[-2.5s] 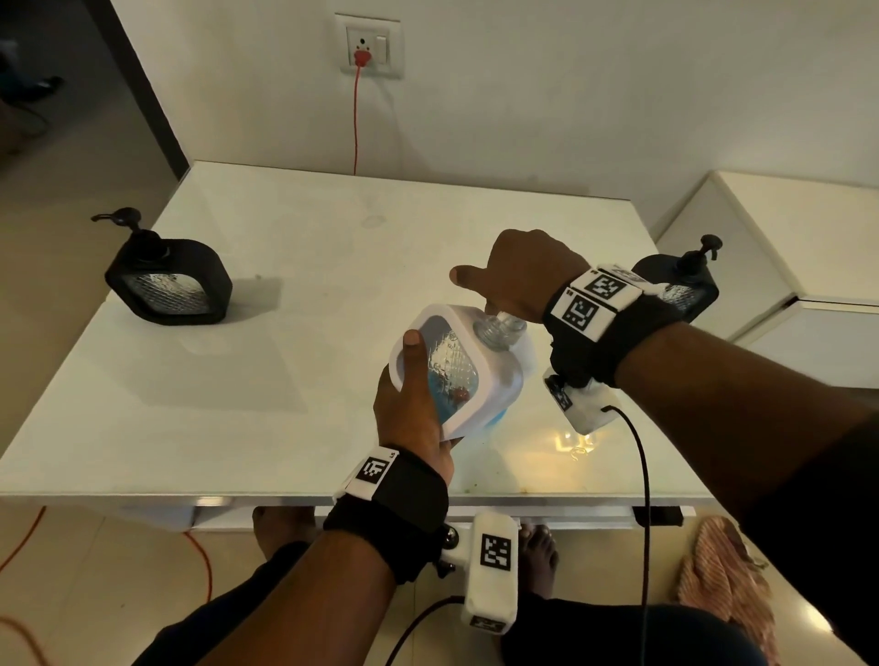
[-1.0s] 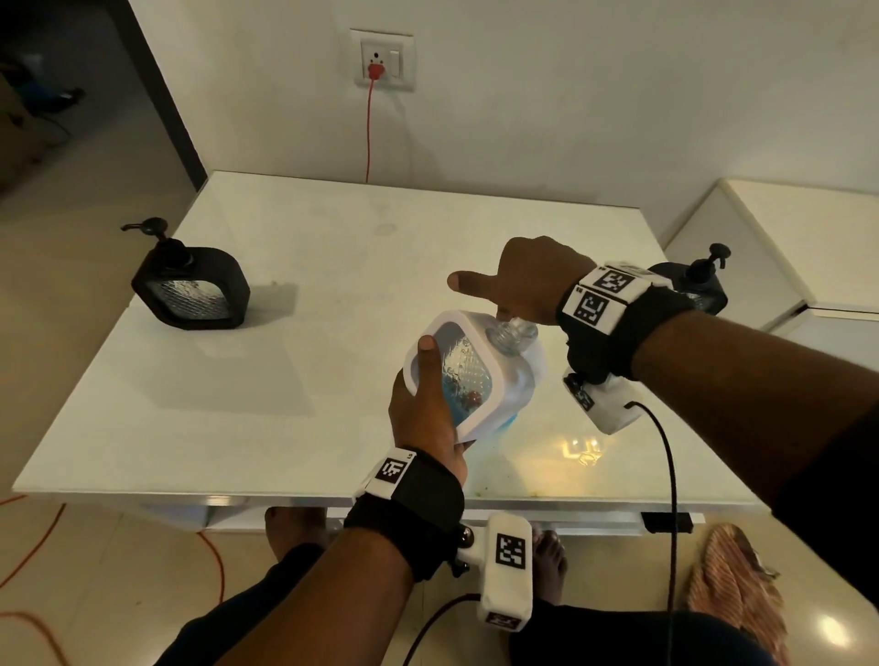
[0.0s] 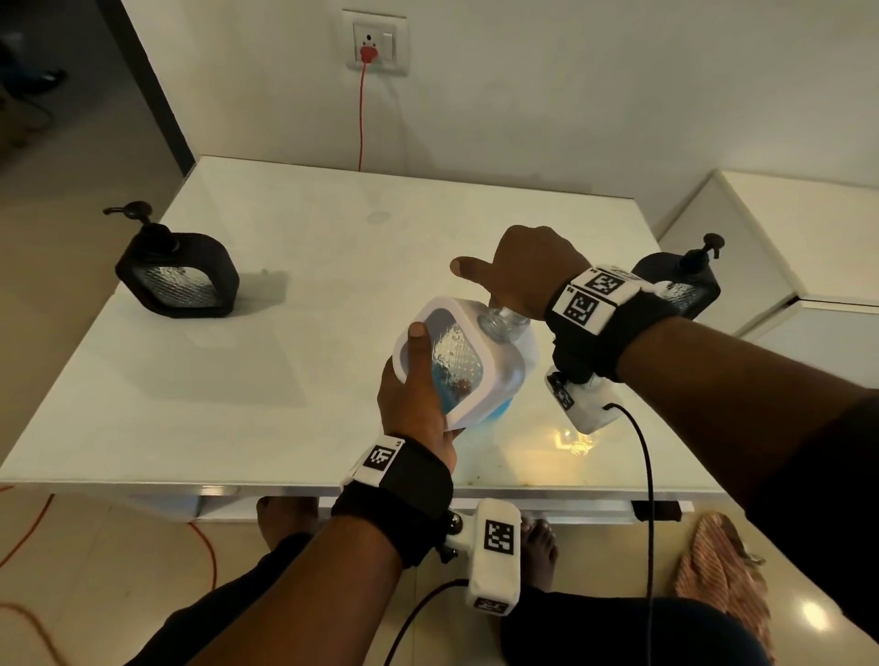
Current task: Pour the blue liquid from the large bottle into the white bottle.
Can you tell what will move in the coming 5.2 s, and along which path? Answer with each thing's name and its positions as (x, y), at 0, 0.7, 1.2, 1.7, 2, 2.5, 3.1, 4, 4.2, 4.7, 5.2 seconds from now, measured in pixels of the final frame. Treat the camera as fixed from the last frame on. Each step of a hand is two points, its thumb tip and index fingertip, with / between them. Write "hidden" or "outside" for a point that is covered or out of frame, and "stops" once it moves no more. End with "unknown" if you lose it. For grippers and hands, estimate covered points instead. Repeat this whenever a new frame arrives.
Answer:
right hand: (449, 260)/(500, 287) (445, 252)/(503, 296) (445, 251)/(503, 300) (445, 252)/(501, 301) (443, 232)/(496, 304) (451, 217)/(482, 301) (444, 238)/(487, 306) stops

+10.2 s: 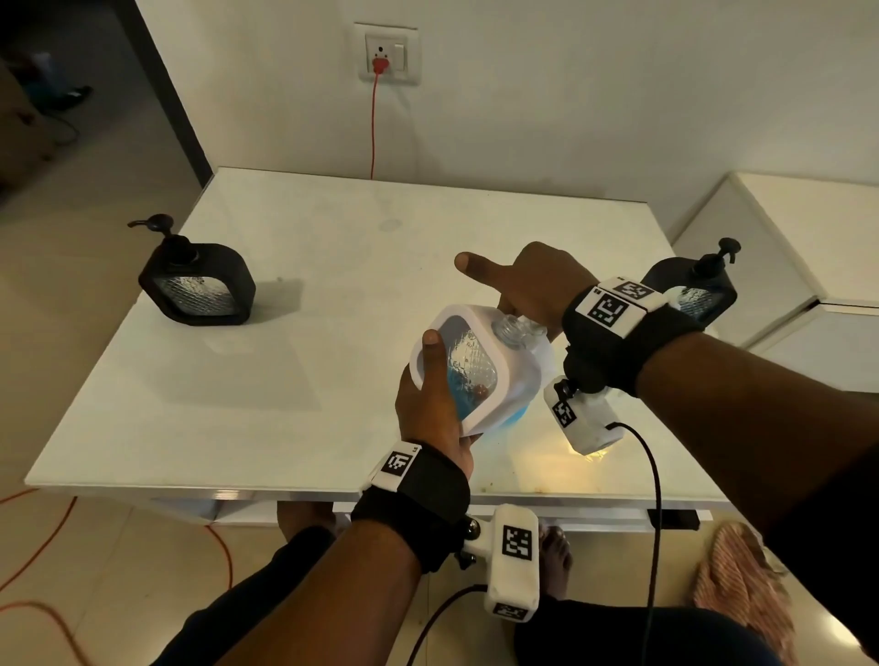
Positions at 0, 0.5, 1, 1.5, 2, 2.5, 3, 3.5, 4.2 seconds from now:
right hand: (457, 252)/(504, 314) (462, 246)/(504, 316) (462, 227)/(494, 312) (455, 256)/(503, 315) (455, 266)/(506, 312) (458, 266)/(506, 304) (459, 260)/(504, 306) (498, 280)/(503, 302) (496, 285)/(509, 305)

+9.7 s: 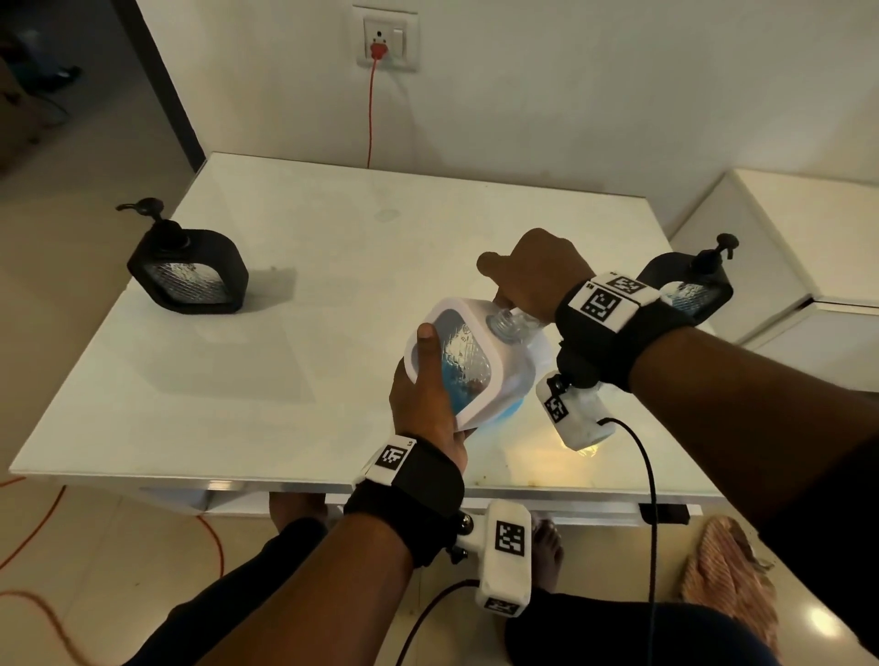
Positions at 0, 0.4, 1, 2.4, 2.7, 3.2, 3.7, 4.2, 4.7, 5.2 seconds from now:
right hand: (486, 261)/(498, 293) (491, 271)/(502, 293) (476, 267)/(501, 292) (485, 271)/(507, 285) (483, 262)/(499, 292) (472, 247)/(499, 288) (466, 239)/(499, 293) (473, 246)/(499, 292) (475, 262)/(499, 291) (475, 228)/(496, 303)

